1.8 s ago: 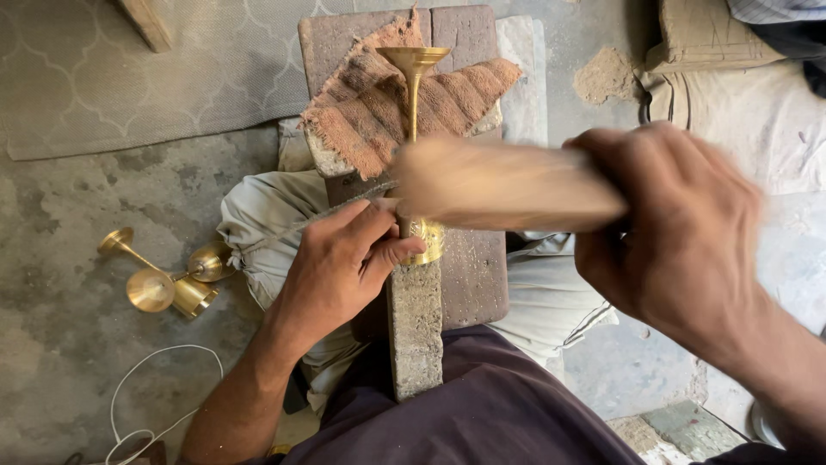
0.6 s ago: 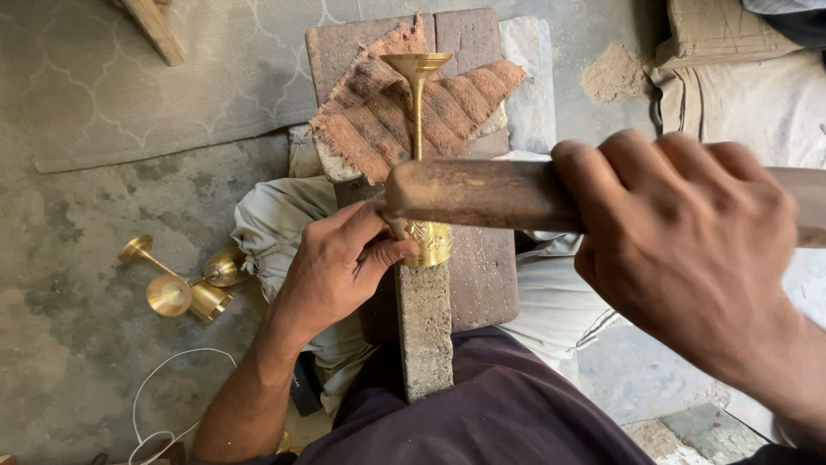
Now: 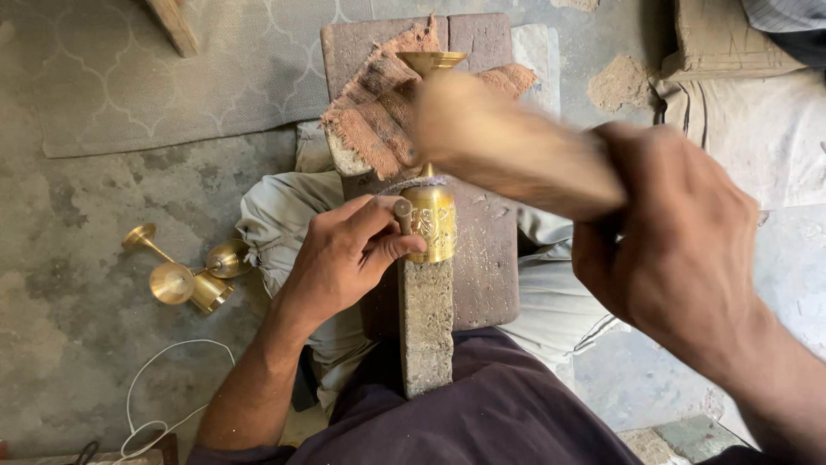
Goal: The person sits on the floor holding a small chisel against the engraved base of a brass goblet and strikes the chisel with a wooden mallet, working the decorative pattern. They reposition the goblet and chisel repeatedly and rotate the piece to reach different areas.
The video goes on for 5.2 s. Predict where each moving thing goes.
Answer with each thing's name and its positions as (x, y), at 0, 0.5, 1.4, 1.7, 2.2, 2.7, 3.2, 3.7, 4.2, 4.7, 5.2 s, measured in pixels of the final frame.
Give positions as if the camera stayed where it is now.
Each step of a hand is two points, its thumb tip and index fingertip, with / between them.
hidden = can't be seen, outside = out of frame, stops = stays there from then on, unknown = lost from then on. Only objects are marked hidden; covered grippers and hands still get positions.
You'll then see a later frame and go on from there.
wooden mallet: (558, 163) (552, 222) (767, 149) (689, 201) (708, 232) (754, 219) (771, 234) outside outside outside (815, 194)
small metal chisel: (403, 216) (457, 211) (580, 203) (569, 224) (587, 232) (601, 230) (636, 247) (595, 197) (653, 191) (667, 194) (704, 217)
engraved brass goblet: (430, 213) (510, 207) (541, 186) stops
left hand: (420, 245)/(406, 215) (481, 224)/(468, 217) (586, 233)/(576, 198) (571, 252)/(567, 213) (588, 262)/(579, 227) (604, 260)/(595, 223) (638, 274)/(630, 243) (617, 235)/(601, 205) (646, 237)/(638, 201) (661, 238)/(651, 204) (693, 263)/(697, 220)
right hand: (596, 198)/(612, 139) (578, 279)/(560, 242) (694, 210)/(725, 175) (692, 235)/(691, 198) (720, 243)/(723, 207) (732, 243)/(748, 214) (759, 264)/(764, 236) (694, 297)/(735, 275) (799, 249)/outside outside outside

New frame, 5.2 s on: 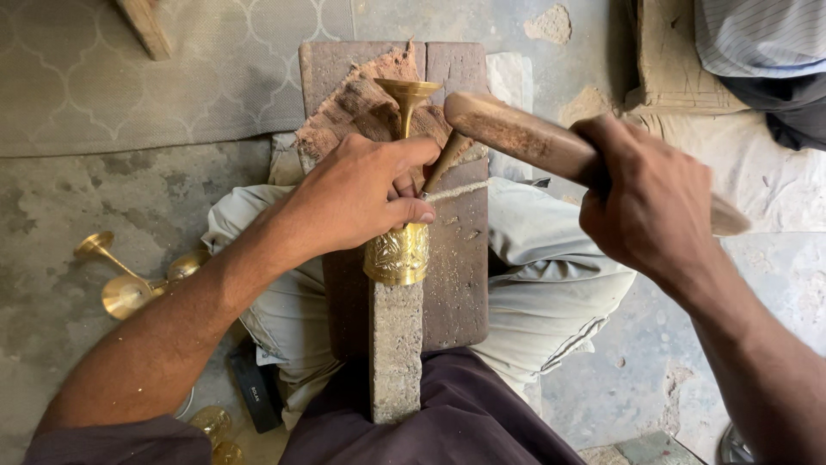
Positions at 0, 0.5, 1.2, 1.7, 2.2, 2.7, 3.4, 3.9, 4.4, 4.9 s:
wooden mallet: (574, 156) (605, 130) (566, 196) (535, 171) (466, 215) (424, 249) (370, 340) (586, 194) (489, 126) (487, 147)
small metal chisel: (441, 161) (448, 163) (413, 205) (364, 217) (275, 233) (208, 263) (155, 342) (313, 174) (316, 162) (308, 153)
engraved brass goblet: (399, 240) (399, 240) (399, 240) (399, 240) (399, 240) (399, 240) (311, 287) (311, 256) stops
left hand: (432, 211)/(439, 167) (439, 210)/(437, 175) (405, 251)/(403, 212) (356, 266)/(355, 228) (271, 296)/(279, 258) (194, 340)/(201, 271) (196, 392)/(177, 354) (319, 230)/(302, 185) (318, 221)/(298, 188) (317, 207)/(297, 162)
right hand: (609, 179)/(588, 141) (618, 176)/(611, 129) (601, 221)/(579, 180) (535, 219)/(547, 174) (510, 240)/(493, 192) (464, 278)/(451, 246) (350, 409)/(343, 335) (527, 260)/(585, 174) (520, 197)/(499, 127) (518, 192)/(519, 127)

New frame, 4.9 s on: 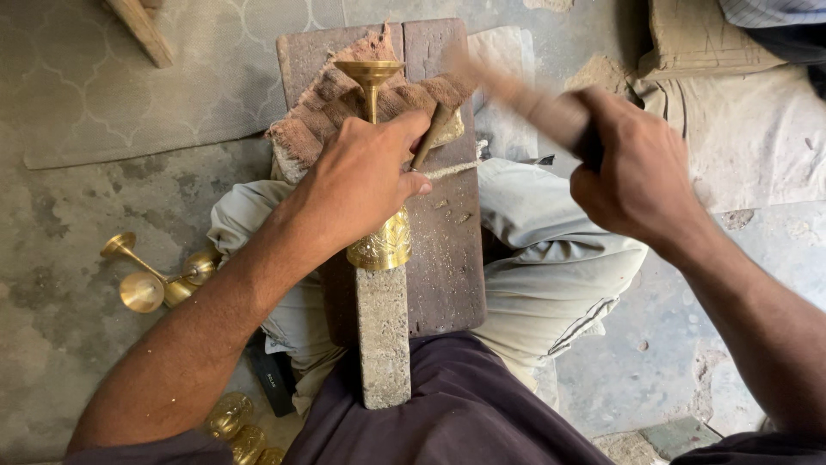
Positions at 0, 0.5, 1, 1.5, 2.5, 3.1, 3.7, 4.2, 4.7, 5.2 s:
wooden mallet: (561, 123) (578, 88) (565, 125) (569, 76) (553, 76) (528, 67) (497, 54) (505, 84) (508, 29) (489, 56)
small metal chisel: (429, 138) (420, 139) (422, 140) (416, 134) (397, 107) (370, 92) (339, 124) (334, 128) (335, 122) (344, 126)
left hand: (435, 179)/(420, 146) (425, 184)/(413, 149) (426, 183)/(409, 155) (411, 184)/(403, 153) (395, 157)/(387, 119) (371, 138)/(366, 102) (339, 163)/(333, 136) (337, 166)/(322, 149) (337, 164)/(328, 144) (342, 167)/(330, 152)
right hand: (589, 158)/(588, 104) (587, 158)/(582, 100) (590, 164)/(588, 107) (585, 153)/(573, 109) (577, 120)/(577, 62) (548, 109)/(550, 53) (504, 122)/(512, 81) (534, 120)/(517, 77) (484, 117)/(495, 61) (495, 108)/(486, 41)

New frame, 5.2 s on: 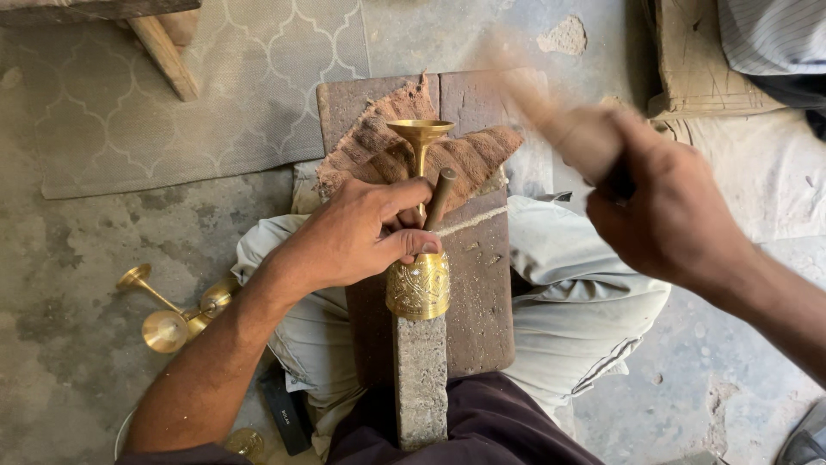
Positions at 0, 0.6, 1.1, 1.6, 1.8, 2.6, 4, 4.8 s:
wooden mallet: (587, 139) (588, 172) (587, 119) (580, 169) (580, 223) (522, 297) (661, 165) (611, 138)
small metal chisel: (439, 201) (431, 206) (424, 204) (415, 209) (404, 231) (338, 299) (488, 220) (471, 213)
left hand: (438, 244)/(421, 225) (432, 246)/(417, 232) (428, 242)/(416, 227) (422, 244)/(415, 229) (413, 237)/(410, 219) (372, 315)/(358, 304) (493, 246)/(479, 211) (479, 239)/(462, 209)
right hand: (590, 187)/(586, 127) (613, 182)/(586, 130) (599, 173)/(590, 124) (609, 180)/(594, 137) (608, 239)/(594, 190) (505, 342)/(495, 299) (612, 221)/(635, 178) (586, 210)/(598, 155)

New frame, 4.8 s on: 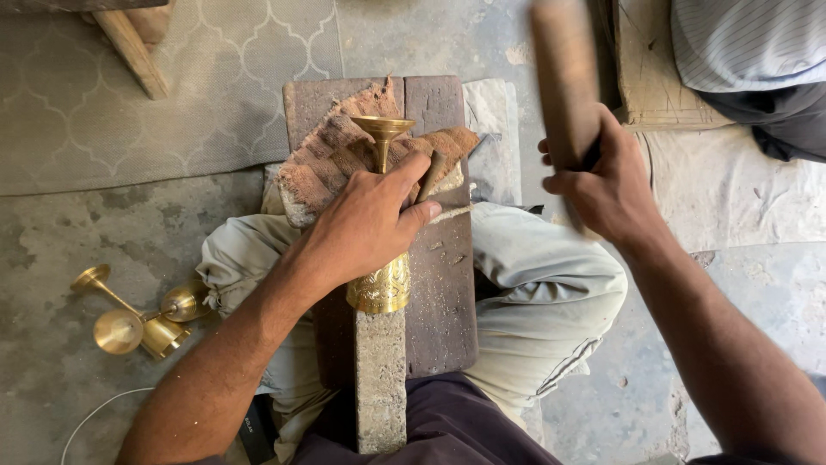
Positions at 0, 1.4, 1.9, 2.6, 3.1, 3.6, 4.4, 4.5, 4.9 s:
wooden mallet: (570, 114) (529, 152) (537, 175) (573, 296) (639, 282) (524, 162) (514, 82) (506, 92) (516, 187)
small metal chisel: (430, 180) (363, 230) (397, 235) (450, 280) (343, 224) (302, 250) (332, 226) (332, 224) (262, 201)
left hand: (438, 206)/(421, 177) (379, 256)/(368, 234) (402, 267)/(389, 238) (412, 276)/(462, 276) (370, 243)/(366, 231) (333, 251)/(310, 245) (358, 250)/(344, 234) (353, 248)/(344, 232) (292, 212)/(278, 194)
right hand: (548, 186)/(558, 131) (548, 179)/(541, 128) (549, 191)/(537, 168) (532, 297)/(545, 278) (576, 301)/(616, 278) (563, 160)/(555, 122) (466, 131)/(482, 45) (466, 135)/(480, 65) (541, 216)/(539, 157)

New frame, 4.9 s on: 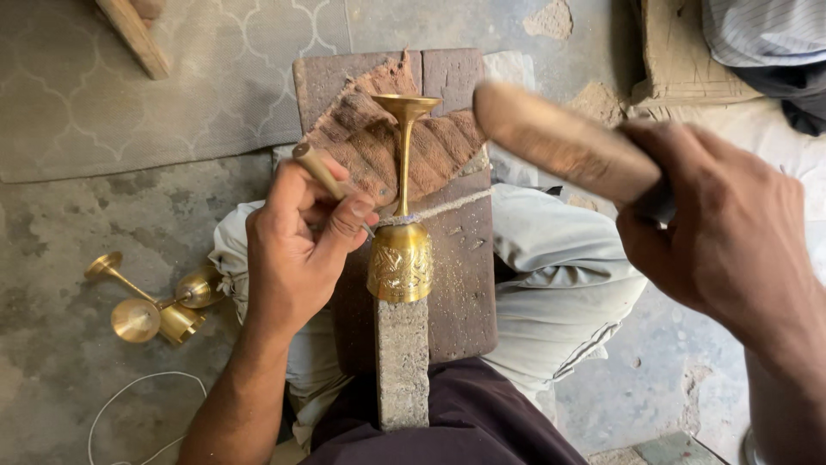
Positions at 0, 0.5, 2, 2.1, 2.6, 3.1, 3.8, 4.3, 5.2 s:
wooden mallet: (600, 165) (632, 166) (587, 128) (632, 91) (637, 80) (635, 88) (648, 152) (496, 285) (754, 346)
small metal chisel: (332, 185) (413, 173) (435, 177) (437, 177) (441, 181) (449, 184) (436, 180) (372, 264) (476, 190)
engraved brass goblet: (401, 248) (401, 248) (401, 248) (401, 248) (401, 248) (401, 248) (401, 248) (421, 251) (448, 291)
left hand: (365, 197)/(345, 177) (436, 207)/(411, 178) (445, 218)/(420, 197) (448, 217)/(416, 199) (453, 220)/(425, 202) (457, 224)/(433, 196) (446, 212)/(432, 201) (396, 280)/(382, 257) (488, 237)/(464, 197)
right hand: (629, 196)/(629, 131) (657, 207)/(659, 145) (627, 148)/(592, 101) (579, 153)/(606, 87) (590, 147)/(608, 87) (592, 162)/(608, 109) (643, 210)/(658, 175) (482, 335)/(465, 280) (604, 309)/(643, 294)

